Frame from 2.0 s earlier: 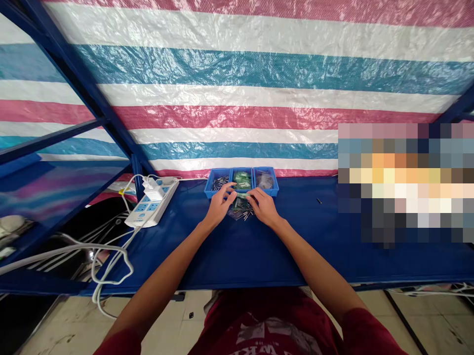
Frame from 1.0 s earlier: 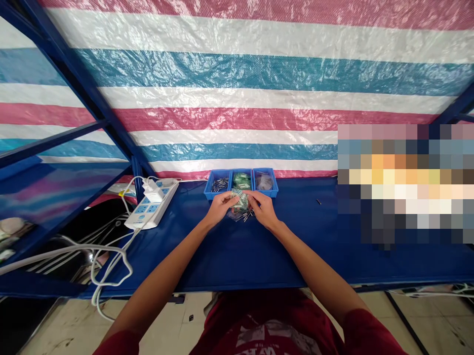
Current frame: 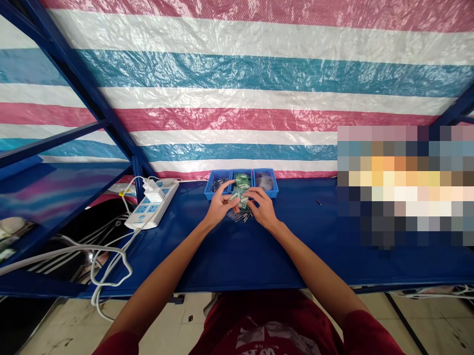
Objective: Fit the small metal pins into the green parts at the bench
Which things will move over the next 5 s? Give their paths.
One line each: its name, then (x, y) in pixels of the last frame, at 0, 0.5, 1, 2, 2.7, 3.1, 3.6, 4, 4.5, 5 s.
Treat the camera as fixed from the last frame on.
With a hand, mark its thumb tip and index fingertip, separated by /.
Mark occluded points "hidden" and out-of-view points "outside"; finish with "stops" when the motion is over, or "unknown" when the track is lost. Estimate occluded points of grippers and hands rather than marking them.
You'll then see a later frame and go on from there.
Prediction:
small green circuit board: (240, 198) (241, 198) (242, 197) (239, 196) (244, 178) (244, 182) hidden hidden hidden hidden
left hand: (239, 198)/(235, 181) (238, 196)/(237, 191) (240, 198)/(239, 202) (237, 195)/(238, 190) (245, 181)/(245, 170) (244, 187)/(244, 186) (246, 190)/(248, 191) (242, 203)/(245, 204) (242, 203)/(246, 203) (238, 200)/(243, 197)
right hand: (247, 199)/(241, 196) (248, 197)/(244, 194) (246, 198)/(244, 195) (247, 200)/(240, 196) (258, 191)/(251, 190) (256, 192)/(250, 192) (259, 199)/(258, 200) (259, 218)/(260, 212) (256, 210)/(255, 211) (252, 200)/(250, 201)

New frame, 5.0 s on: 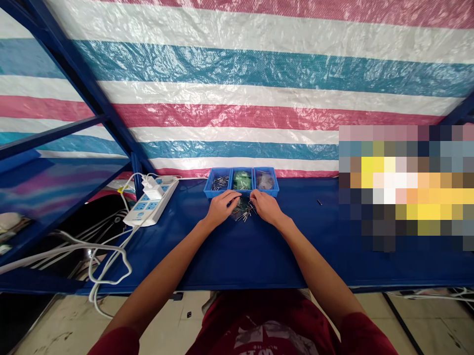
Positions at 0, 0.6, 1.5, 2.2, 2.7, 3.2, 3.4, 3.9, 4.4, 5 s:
small metal pin: (249, 199) (243, 199) (243, 196) (242, 195) (242, 195) (242, 195) (243, 196) (242, 196) (242, 196) (242, 191)
right hand: (252, 199)/(250, 200) (245, 199)/(246, 201) (248, 195)/(246, 198) (246, 197)/(245, 199) (247, 196)/(245, 195) (247, 196)/(246, 198) (248, 195)/(246, 198) (246, 197)/(244, 200) (245, 197)/(242, 202) (249, 192)/(245, 191)

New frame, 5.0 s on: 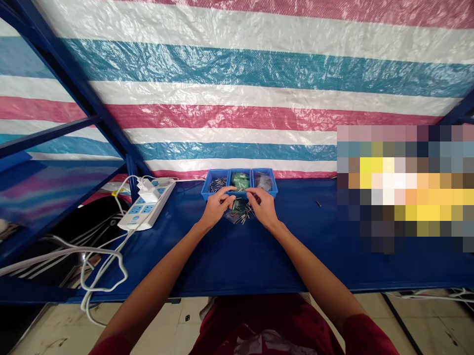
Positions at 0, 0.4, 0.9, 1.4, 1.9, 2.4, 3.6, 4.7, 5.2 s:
left hand: (235, 196)/(237, 189) (240, 192)/(241, 186) (239, 199)/(239, 201) (237, 195)/(238, 196) stops
right hand: (248, 193)/(243, 192) (244, 199)/(241, 202) (248, 201)/(245, 203) (247, 195)/(243, 196) (245, 195)/(241, 194) (247, 196)/(242, 197) stops

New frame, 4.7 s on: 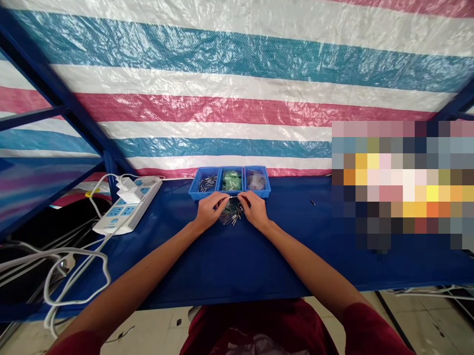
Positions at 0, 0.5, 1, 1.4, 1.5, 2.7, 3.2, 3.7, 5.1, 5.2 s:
left hand: (228, 200)/(230, 199) (229, 201)/(229, 198) (225, 197)/(224, 196) (226, 199)/(231, 194) (228, 200)/(230, 193) (228, 201)/(228, 202) (227, 200)/(225, 210) (228, 201)/(230, 200) (226, 203)/(228, 198) (229, 213)/(231, 209)

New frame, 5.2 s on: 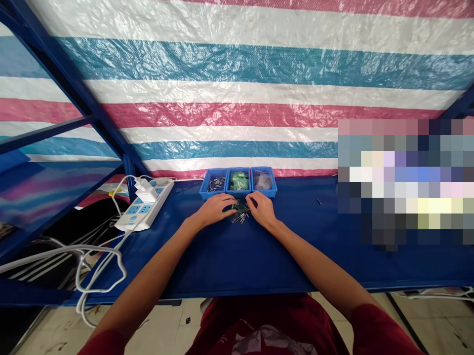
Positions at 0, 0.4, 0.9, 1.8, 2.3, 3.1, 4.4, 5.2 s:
small green circuit board: (240, 205) (239, 204) (236, 195) (238, 200) stops
left hand: (237, 211)/(239, 207) (236, 209)/(236, 211) (227, 191)/(228, 191) (235, 199)/(234, 200) (236, 199)/(234, 190) (239, 202)/(238, 202) (240, 208)/(238, 201) (236, 196)/(236, 192)
right hand: (247, 198)/(245, 201) (247, 199)/(243, 201) (243, 201)/(245, 189) (243, 202)/(242, 201) (247, 200)/(241, 194) (247, 199)/(243, 198) (248, 198)/(247, 200) (249, 200)/(241, 194)

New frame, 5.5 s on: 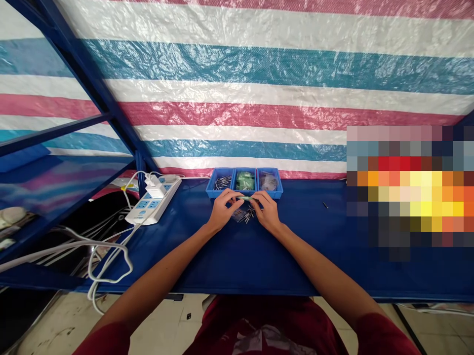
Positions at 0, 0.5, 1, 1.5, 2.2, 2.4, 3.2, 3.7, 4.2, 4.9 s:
small green circuit board: (245, 198) (244, 201) (243, 197) (244, 196) (246, 180) (248, 182) (247, 180) hidden hidden hidden
left hand: (243, 201)/(243, 197) (240, 197)/(240, 189) (243, 202)/(241, 200) (238, 197)/(244, 197) (245, 181)/(246, 179) (245, 181)/(248, 181) (247, 186)/(248, 189) (246, 202)/(245, 202) (247, 226)/(243, 217) (247, 212)/(241, 210)
right hand: (251, 200)/(247, 200) (255, 201)/(245, 195) (253, 201)/(247, 195) (253, 200)/(248, 199) (259, 196)/(252, 193) (259, 196)/(251, 193) (257, 197)/(250, 195) (256, 206)/(257, 206) (258, 212)/(258, 213) (256, 207)/(256, 208)

